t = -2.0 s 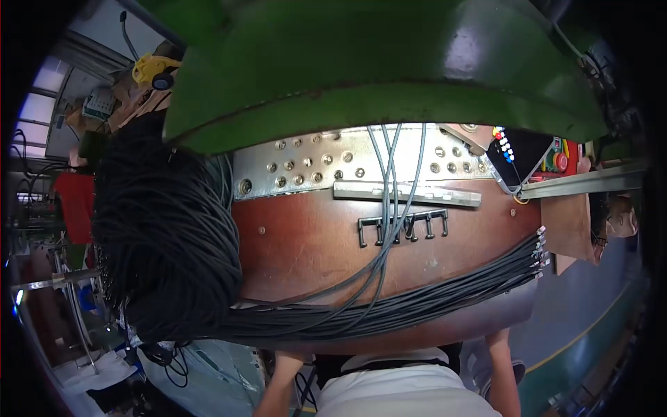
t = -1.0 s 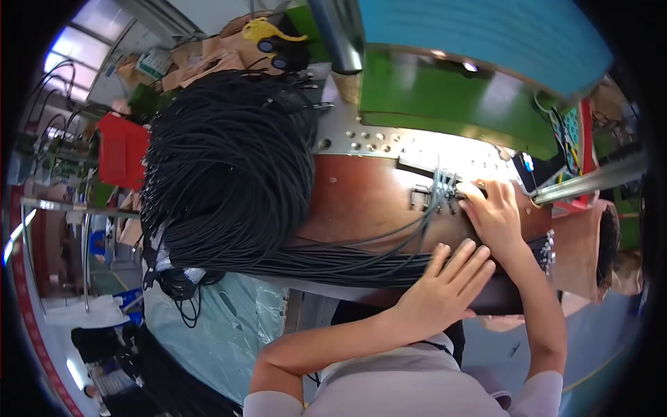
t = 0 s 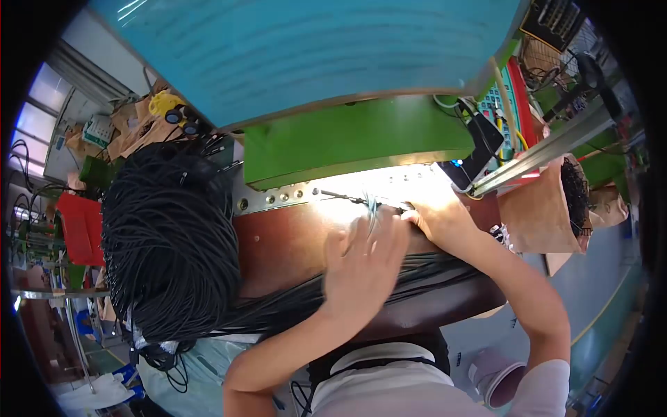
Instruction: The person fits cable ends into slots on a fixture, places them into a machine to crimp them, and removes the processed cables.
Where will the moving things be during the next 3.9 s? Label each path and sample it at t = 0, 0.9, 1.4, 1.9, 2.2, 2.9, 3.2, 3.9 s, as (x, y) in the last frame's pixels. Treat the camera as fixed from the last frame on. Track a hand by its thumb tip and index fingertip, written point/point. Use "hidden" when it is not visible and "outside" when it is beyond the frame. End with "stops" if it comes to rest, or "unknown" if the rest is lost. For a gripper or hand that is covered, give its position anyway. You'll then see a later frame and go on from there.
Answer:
slotted metal fixture bar: (370, 201) (385, 269) (393, 259) (394, 259) (391, 260) (393, 261) (395, 260) (398, 260)
bunch of four black cables: hidden (389, 298) (384, 302) (370, 302) (357, 308) (388, 293) (382, 301) (415, 300)
left hand: (388, 254)/(390, 237) (388, 300)/(418, 305) (380, 304)/(409, 319) (363, 303)/(394, 331) (355, 305)/(401, 318) (384, 293)/(429, 329) (375, 300)/(412, 304) (395, 288)/(401, 281)
right hand: (411, 216)/(407, 196) (412, 254)/(416, 247) (393, 268)/(387, 254) (389, 281)/(379, 263) (397, 265)/(392, 258) (405, 271)/(404, 258) (428, 266)/(426, 254) (433, 257)/(436, 251)

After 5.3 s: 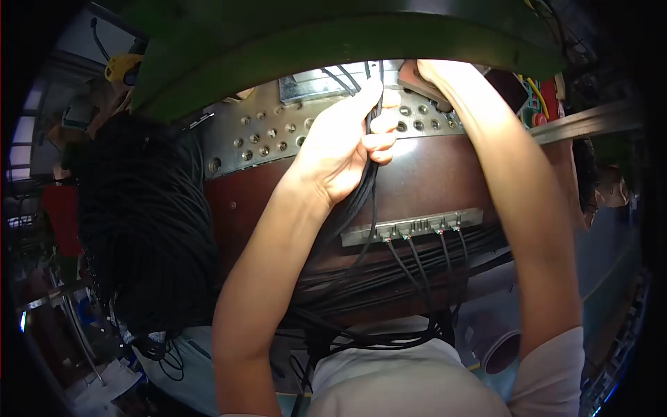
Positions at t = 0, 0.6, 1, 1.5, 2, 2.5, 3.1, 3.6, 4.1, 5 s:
slotted metal fixture bar: (412, 226) (412, 226) (397, 237) hidden hidden hidden hidden hidden hidden hidden
slotted metal fixture bar: hidden (369, 135) (386, 156) stops
black comb-shaped plastic runner: hidden (374, 145) (394, 164) (394, 164) (394, 164) (394, 164) (394, 164) (394, 164) (394, 164) (431, 163)
bunch of four black cables: (364, 182) (75, 277) hidden hidden hidden hidden hidden hidden hidden hidden
bunch of four black cables: (432, 276) (432, 276) (409, 284) (341, 153) (359, 175) stops
left hand: (374, 82)/(398, 105) (42, 279)/(67, 279) (383, 290)/(397, 281) (335, 63)/(342, 76) (314, 78)/(315, 67) (323, 76)/(314, 65) (313, 362)/(321, 342) (287, 311)/(281, 298) (352, 362)/(352, 340) (331, 298)/(326, 283)
right hand: (395, 61)/(394, 54) (402, 148)/(403, 128) (423, 239)/(413, 220) (378, 51)/(373, 43) (389, 67)/(377, 54) (381, 67)/(393, 56) (547, 240)/(558, 219) (469, 278)/(473, 267) (472, 331)/(467, 313) (476, 178)/(477, 168)

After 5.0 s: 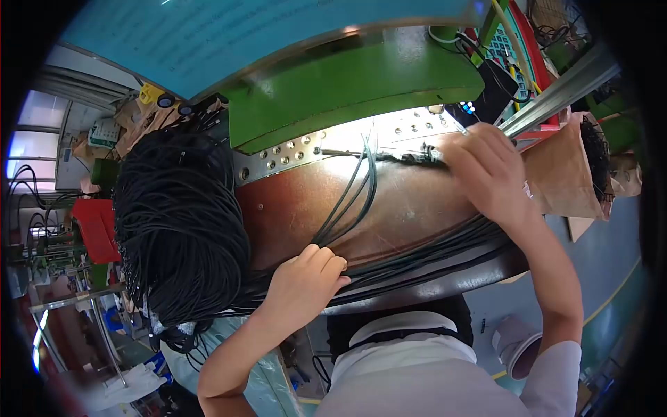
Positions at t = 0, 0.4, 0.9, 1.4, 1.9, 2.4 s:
slotted metal fixture bar: (384, 157) (384, 157) (384, 157) (378, 154) (390, 205) (392, 205)
black comb-shaped plastic runner: (419, 157) (425, 185) (450, 178) hidden hidden hidden
bunch of four black cables: hidden (425, 243) (408, 279) (385, 259) (353, 270) (386, 265)
left hand: (344, 283)/(339, 269) (398, 260)/(381, 268) (404, 301)/(422, 305) (390, 285)/(406, 270) (369, 289)/(388, 281) (383, 292)/(407, 291)
right hand: (459, 165)/(455, 155) (545, 233)/(542, 223) (484, 188)/(487, 179) (411, 173)/(414, 152) (398, 215)/(393, 205) (404, 215)/(392, 205)

